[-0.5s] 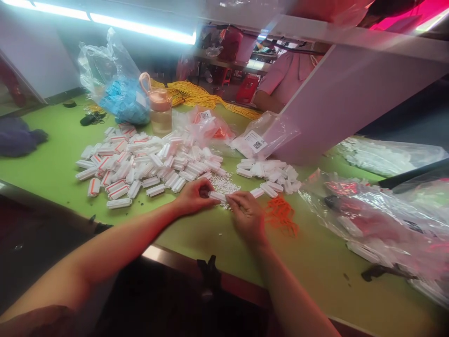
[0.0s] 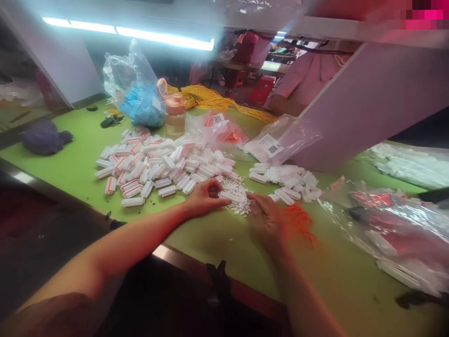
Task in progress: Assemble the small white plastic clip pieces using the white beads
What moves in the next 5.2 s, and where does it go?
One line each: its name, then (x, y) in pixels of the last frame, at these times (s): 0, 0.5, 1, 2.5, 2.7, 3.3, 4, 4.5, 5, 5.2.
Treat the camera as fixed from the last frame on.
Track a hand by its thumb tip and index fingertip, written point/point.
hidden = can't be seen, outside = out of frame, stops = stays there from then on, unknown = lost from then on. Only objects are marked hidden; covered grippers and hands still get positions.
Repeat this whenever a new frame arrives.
white plastic clip piece: (227, 196) (226, 193) (225, 194) (228, 200) (227, 199) (226, 193) (226, 193) (225, 194) (230, 200) (231, 204)
left hand: (230, 203)/(219, 192) (229, 201)/(218, 191) (229, 202)/(219, 193) (233, 208)/(222, 196) (233, 206)/(221, 195) (230, 200)/(217, 190) (229, 199)/(218, 189) (229, 201)/(219, 190) (232, 206)/(222, 196) (233, 211)/(224, 200)
right hand: (249, 203)/(241, 197) (246, 216)/(246, 220) (248, 209)/(247, 213) (239, 209)/(233, 202) (241, 208)/(234, 200) (238, 213)/(238, 217) (244, 211)/(242, 215) (238, 212)/(240, 220) (246, 206)/(246, 211) (243, 207)/(242, 210)

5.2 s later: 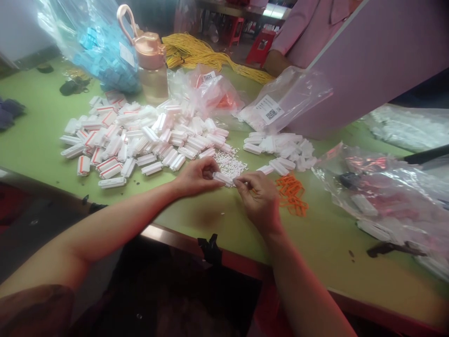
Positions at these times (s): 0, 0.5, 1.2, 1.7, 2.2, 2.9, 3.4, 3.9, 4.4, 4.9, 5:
white plastic clip piece: (223, 178) (221, 178) (220, 175) (222, 170) (219, 169) (221, 177) (221, 176) (222, 175) (217, 167) (217, 169) (219, 171)
left hand: (224, 185)/(216, 175) (224, 184)/(215, 174) (225, 183)/(214, 171) (224, 178)/(210, 166) (221, 176)/(209, 165) (225, 185)/(217, 175) (224, 183)/(215, 174) (223, 181)/(213, 170) (219, 173)/(209, 164) (219, 175)/(210, 166) (219, 177)/(211, 168)
right hand: (236, 180)/(234, 184) (231, 183)/(226, 182) (229, 185)/(226, 174) (239, 180)/(232, 170) (220, 182)/(221, 185) (233, 179)/(232, 181) (231, 183)/(226, 179) (241, 177)/(235, 173) (230, 187)/(228, 189) (235, 177)/(236, 182) (233, 174)/(234, 179)

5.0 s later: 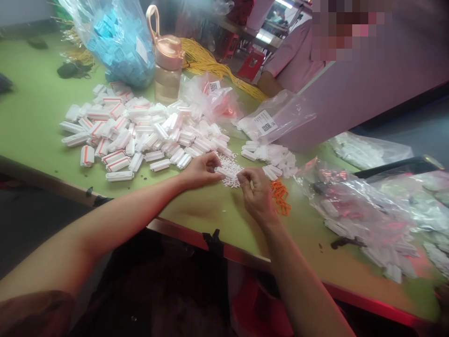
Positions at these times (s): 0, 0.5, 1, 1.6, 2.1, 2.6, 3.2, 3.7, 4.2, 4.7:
left hand: (225, 177)/(217, 169) (225, 180)/(218, 171) (225, 177)/(217, 169) (226, 173)/(214, 163) (225, 172)/(213, 163) (228, 184)/(221, 176) (226, 184)/(220, 178) (226, 182)/(218, 172) stops
right hand: (239, 176)/(238, 180) (229, 174)/(227, 175) (234, 177)/(229, 171) (235, 179)/(230, 182) (227, 185)/(227, 189) (231, 179)/(231, 185) (225, 180)/(221, 179) (235, 185)/(231, 187) (226, 199)/(226, 203) (227, 172)/(226, 175)

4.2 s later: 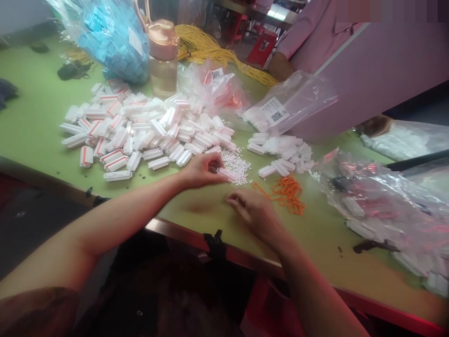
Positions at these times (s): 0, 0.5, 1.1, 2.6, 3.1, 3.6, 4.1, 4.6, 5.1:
white plastic clip piece: (227, 173) (222, 172) (223, 167) (223, 172) (224, 172) (223, 168) (222, 170) (224, 160) (224, 164)
left hand: (229, 180)/(220, 170) (230, 180)/(221, 171) (227, 173)/(219, 165) (229, 180)/(221, 172) (230, 180)/(221, 171) (227, 175)/(218, 165) (226, 177)/(218, 169) (227, 166)/(214, 159) (227, 170)/(217, 162)
right hand: (228, 197)/(229, 202) (229, 168)/(229, 172) (232, 171)/(227, 165) (229, 171)/(228, 173) (231, 171)/(228, 174) (232, 173)/(224, 167) (226, 175)/(221, 168) (232, 181)/(233, 185) (241, 173)/(240, 176)

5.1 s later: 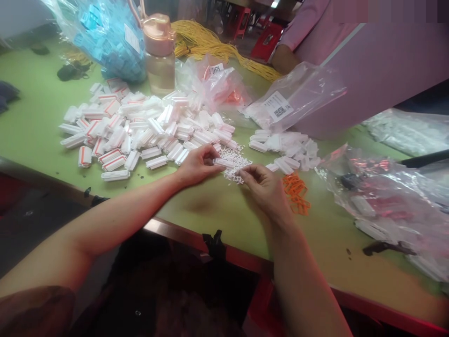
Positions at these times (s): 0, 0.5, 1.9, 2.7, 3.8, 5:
white plastic clip piece: (223, 163) (225, 166) (223, 162) (226, 168) (224, 163) (226, 173)
left hand: (226, 169)/(216, 161) (226, 172)/(218, 163) (227, 167)/(215, 160) (227, 173)/(218, 165) (228, 170)/(217, 161) (231, 181)/(221, 171)
right hand: (241, 172)/(241, 175) (237, 169)/(235, 170) (234, 180)/(233, 183) (238, 170)/(237, 171) (238, 171)/(233, 165) (235, 169)/(228, 182)

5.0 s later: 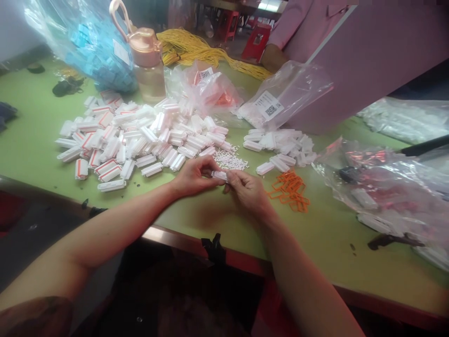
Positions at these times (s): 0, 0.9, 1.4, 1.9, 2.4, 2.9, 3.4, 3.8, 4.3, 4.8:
white plastic clip piece: (220, 176) (219, 181) (210, 154) hidden hidden hidden hidden hidden hidden hidden
white plastic clip piece: (265, 168) (265, 168) (265, 168) (265, 168) (270, 149) (230, 165) (226, 171) (225, 173) (221, 174) (214, 172)
left hand: (225, 184)/(215, 174) (228, 193)/(218, 183) (198, 121)/(191, 119) (235, 134)/(232, 130) (274, 151)/(265, 152) (231, 159)/(216, 164) (224, 178)/(223, 165) (222, 177)/(223, 166) (222, 181)/(221, 171) (219, 181)/(219, 171)
right hand: (228, 171)/(223, 185) (218, 176)/(216, 183) (229, 171)/(215, 172) (207, 186)/(207, 194) (202, 193)/(201, 194) (229, 173)/(228, 158) (228, 176)/(228, 167) (228, 177)/(227, 170) (222, 179)/(223, 173) (244, 166)/(241, 162)

